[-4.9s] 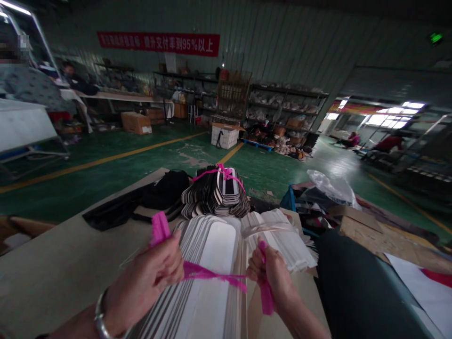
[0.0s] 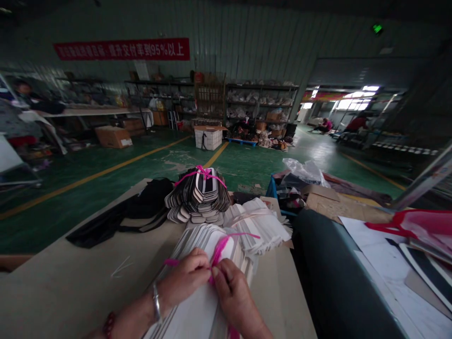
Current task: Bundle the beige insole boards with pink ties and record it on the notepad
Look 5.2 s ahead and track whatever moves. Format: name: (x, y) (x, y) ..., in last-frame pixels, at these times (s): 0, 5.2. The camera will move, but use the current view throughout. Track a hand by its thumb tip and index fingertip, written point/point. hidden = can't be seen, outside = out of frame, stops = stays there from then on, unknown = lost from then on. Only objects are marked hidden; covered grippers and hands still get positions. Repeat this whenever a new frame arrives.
left hand: (211, 271)/(207, 276) outside

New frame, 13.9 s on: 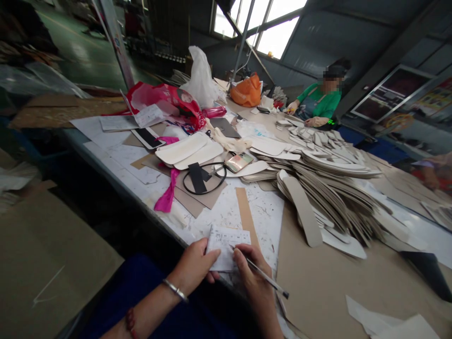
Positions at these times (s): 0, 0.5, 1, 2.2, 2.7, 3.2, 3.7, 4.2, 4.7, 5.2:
left hand: (221, 250)/(221, 250) (218, 253)/(214, 249) (214, 250)/(210, 235) (213, 251)/(212, 231) stops

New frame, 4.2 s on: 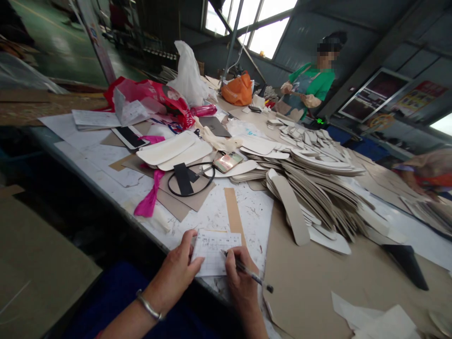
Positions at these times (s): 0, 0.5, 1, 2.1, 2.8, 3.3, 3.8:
small white gridded notepad: (216, 253) (217, 253) (216, 253) (216, 253) (212, 246) (171, 154) (163, 134)
pen with black ends: (248, 271) (246, 270) (247, 271) (259, 269) (261, 284) hidden hidden
left hand: (199, 255)/(198, 236) (198, 256)/(197, 235) (199, 256)/(198, 236) (198, 256)/(197, 237) (194, 248)/(192, 231) (155, 156)/(152, 151) (147, 131)/(147, 134)
right hand: (232, 252)/(229, 261) (230, 253)/(227, 260) (230, 252)/(227, 260) (242, 250)/(238, 258) (255, 250)/(255, 241) unknown

